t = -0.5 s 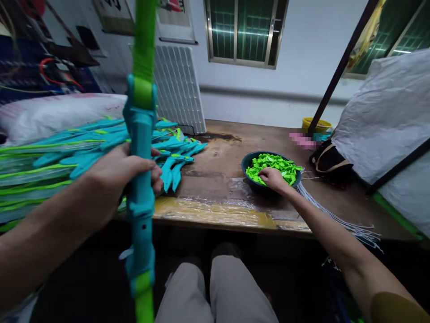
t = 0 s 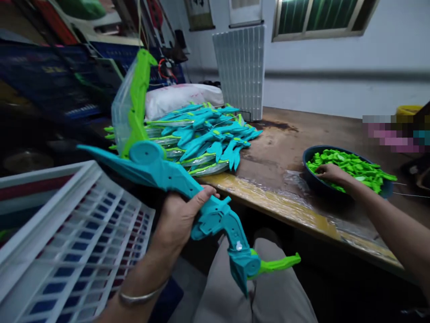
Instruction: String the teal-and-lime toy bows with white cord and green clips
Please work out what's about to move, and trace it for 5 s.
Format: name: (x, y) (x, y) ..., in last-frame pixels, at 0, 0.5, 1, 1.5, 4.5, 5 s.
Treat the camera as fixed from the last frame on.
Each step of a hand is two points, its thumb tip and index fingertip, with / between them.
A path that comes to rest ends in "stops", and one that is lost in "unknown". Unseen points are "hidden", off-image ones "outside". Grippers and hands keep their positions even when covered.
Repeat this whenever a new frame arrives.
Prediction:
teal-and-lime toy bow: (214, 214) (224, 287) (243, 303) (244, 307) hidden (247, 292)
small green plastic clip: hidden hidden (282, 220) (251, 318) hidden hidden
left hand: (214, 186)/(209, 189) (218, 254)/(218, 261) (238, 285)/(238, 278) (247, 301)/(246, 287) unknown

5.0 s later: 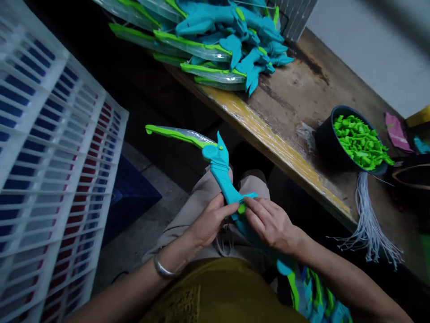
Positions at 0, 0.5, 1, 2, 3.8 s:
teal-and-lime toy bow: (242, 206) (243, 214) (244, 212) (243, 209) (223, 210)
small green plastic clip: (242, 208) (244, 213) (244, 212) (244, 207) (221, 215)
left hand: (246, 201)/(243, 197) (243, 214)/(244, 202) (248, 217)/(242, 200) (249, 212)/(244, 199) (225, 190)/(228, 192)
right hand: (250, 221)/(242, 216) (252, 219)/(245, 215) (254, 225)/(245, 218) (251, 217)/(245, 216) (351, 194)/(355, 196)

